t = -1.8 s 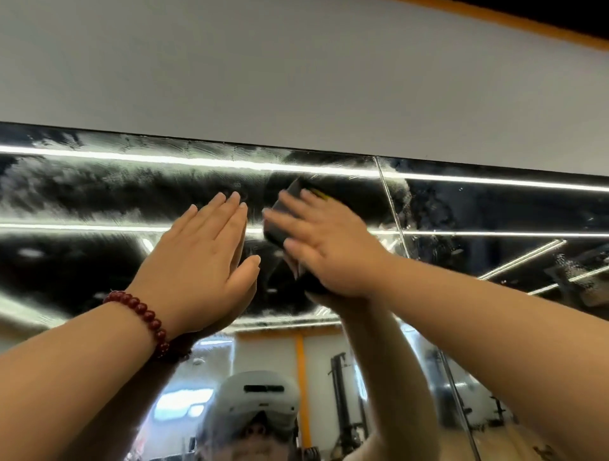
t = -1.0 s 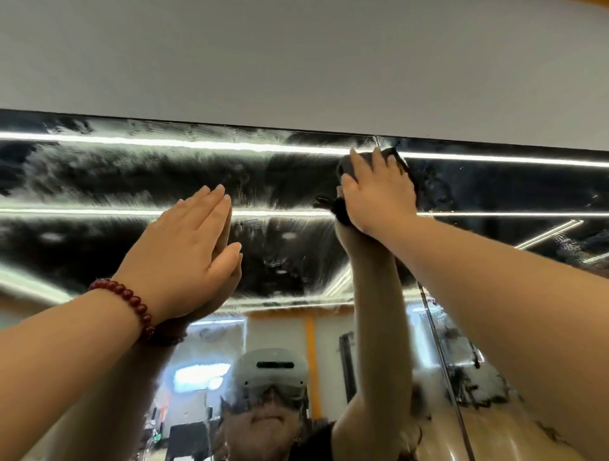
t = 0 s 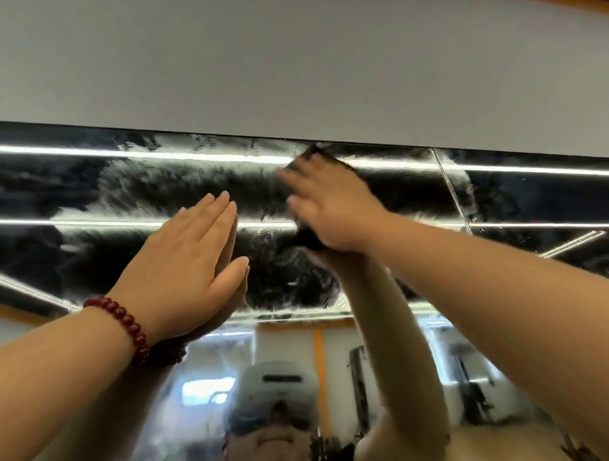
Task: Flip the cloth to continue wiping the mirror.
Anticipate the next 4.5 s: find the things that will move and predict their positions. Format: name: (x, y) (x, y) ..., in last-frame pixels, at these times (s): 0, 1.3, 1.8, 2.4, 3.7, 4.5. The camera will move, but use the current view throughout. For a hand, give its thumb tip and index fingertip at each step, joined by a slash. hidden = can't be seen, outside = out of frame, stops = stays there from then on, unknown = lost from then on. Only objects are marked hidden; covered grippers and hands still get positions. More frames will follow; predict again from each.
gray and yellow cleaning cloth: (314, 188) (285, 154) (222, 158) (84, 212) (121, 205) (213, 250)
left hand: (249, 255)/(239, 191) (106, 243)/(115, 168) (50, 243)/(64, 168) outside/(12, 172) outside/(34, 210) (26, 326)/(83, 227)
right hand: (289, 192)/(279, 161) (258, 140)/(267, 119) (194, 147)/(195, 120) (67, 220)/(47, 184) (95, 205)/(88, 169) (200, 244)/(193, 205)

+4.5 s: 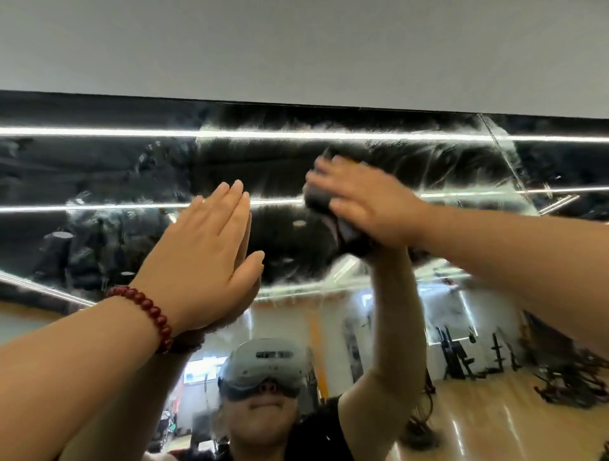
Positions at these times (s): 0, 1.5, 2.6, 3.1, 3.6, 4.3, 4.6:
gray and yellow cleaning cloth: (335, 202) (405, 209) (493, 178) (513, 186) (498, 211) (408, 307) (398, 230)
left hand: (261, 249)/(249, 183) (369, 253)/(337, 201) (498, 276)/(456, 221) (486, 287)/(452, 240) (433, 323)/(389, 267) (377, 337)/(343, 277) (324, 330)/(292, 268)
right hand: (329, 196)/(311, 166) (402, 208)/(376, 179) (485, 177)/(469, 151) (505, 183)/(490, 158) (487, 209)/(471, 180) (410, 349)/(370, 308) (382, 236)/(364, 199)

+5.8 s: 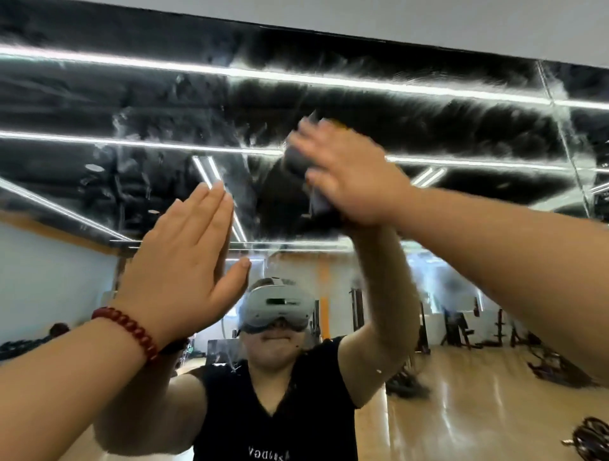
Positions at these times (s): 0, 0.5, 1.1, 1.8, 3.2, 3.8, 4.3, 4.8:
gray and yellow cleaning cloth: (319, 171) (324, 192) (336, 224) (410, 379) (537, 321) (581, 329) (594, 344) (531, 384)
left hand: (248, 256)/(225, 199) (234, 269)/(224, 208) (264, 321)/(252, 255) (339, 353)/(332, 283) (490, 342)/(474, 279) (504, 355)/(485, 290) (512, 357)/(492, 293) (435, 366)/(408, 298)
right hand: (303, 168)/(291, 132) (315, 198)/(295, 162) (320, 237)/(309, 195) (414, 410)/(371, 370) (528, 339)/(497, 298) (580, 343)/(537, 305) (575, 362)/(551, 311) (504, 412)/(489, 353)

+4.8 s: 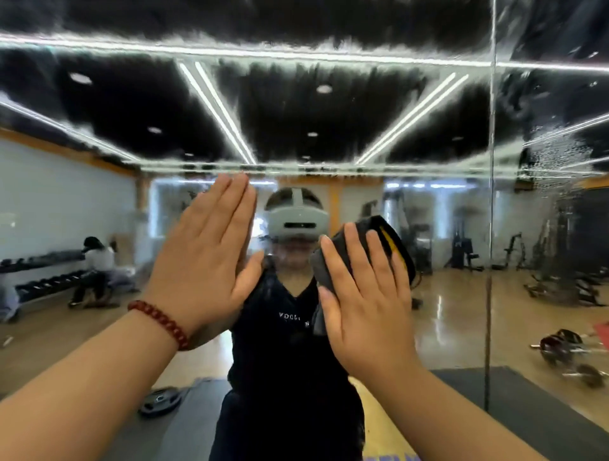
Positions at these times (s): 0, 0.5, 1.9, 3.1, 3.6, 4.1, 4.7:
gray and yellow cleaning cloth: (356, 264) (296, 205) (208, 116) (125, 299) (177, 295) (177, 214) (211, 188)
left hand: (261, 244)/(246, 181) (187, 242)/(178, 177) (36, 192)/(19, 122) (63, 300)/(68, 238) (94, 304)/(94, 240) (121, 250)/(108, 187) (145, 216)/(132, 154)
right hand: (324, 285)/(327, 237) (269, 226)/(271, 179) (178, 122)/(193, 74) (113, 331)/(86, 287) (162, 323)/(146, 275) (159, 245)/(147, 197) (194, 217)/(185, 171)

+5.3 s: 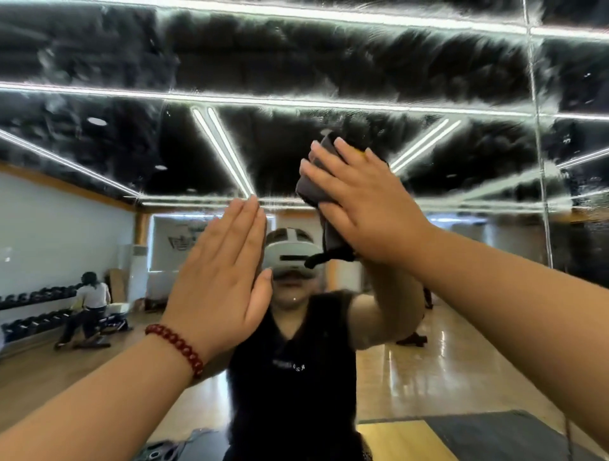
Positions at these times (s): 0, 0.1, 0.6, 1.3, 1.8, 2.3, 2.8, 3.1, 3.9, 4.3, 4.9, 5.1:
gray and yellow cleaning cloth: (333, 188) (332, 234) (376, 281) (451, 218) (501, 204) (511, 215) (506, 267) (508, 406) (526, 366) (496, 353) (476, 366) (480, 358)
left hand: (266, 263)/(256, 208) (282, 262)/(272, 206) (322, 261)/(313, 208) (412, 265)/(399, 213) (457, 274)/(445, 222) (467, 308)/(454, 253) (461, 368)/(447, 306) (456, 437)/(442, 364) (460, 431)/(441, 367) (463, 433)/(445, 369) (446, 373)/(440, 334) (513, 366)/(481, 317)
right hand: (319, 204)/(305, 165) (326, 258)/(301, 220) (375, 299)/(341, 269) (446, 226)/(418, 191) (497, 213)/(471, 180) (502, 225)/(484, 188) (494, 281)/(481, 240) (489, 423)/(472, 371) (503, 374)/(507, 326) (471, 363)/(468, 316) (497, 362)/(500, 311) (517, 358)/(503, 313)

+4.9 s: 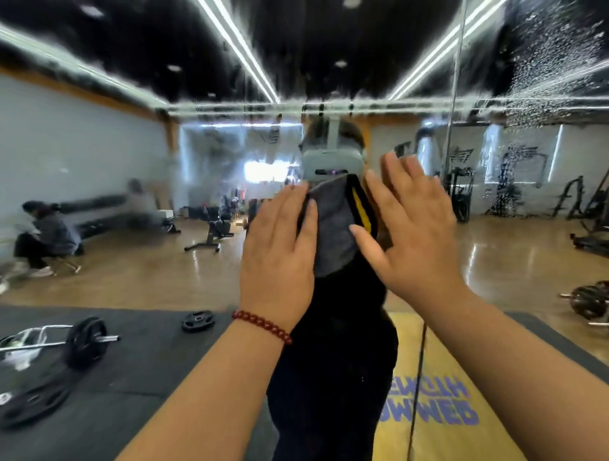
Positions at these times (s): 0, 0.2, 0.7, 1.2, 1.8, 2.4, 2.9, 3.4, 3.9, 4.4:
gray and yellow cleaning cloth: (333, 223) (329, 213) (297, 204) (257, 222) (207, 250) (167, 201) (121, 218) (143, 269) (143, 283) (139, 314)
left hand: (298, 227)/(303, 193) (363, 222)/(338, 172) (326, 208)/(299, 165) (289, 228)/(260, 187) (237, 270)/(229, 223) (198, 219)/(188, 169) (154, 237)/(138, 190) (171, 292)/(175, 248) (172, 304)/(167, 262) (173, 330)/(170, 291)
right hand: (356, 221)/(373, 170) (373, 215)/(375, 172) (364, 225)/(376, 171) (339, 228)/(346, 176) (250, 240)/(257, 191) (248, 243)/(262, 196) (215, 277)/(227, 229) (214, 275)/(228, 233) (212, 282)/(227, 239) (197, 313)/(211, 269)

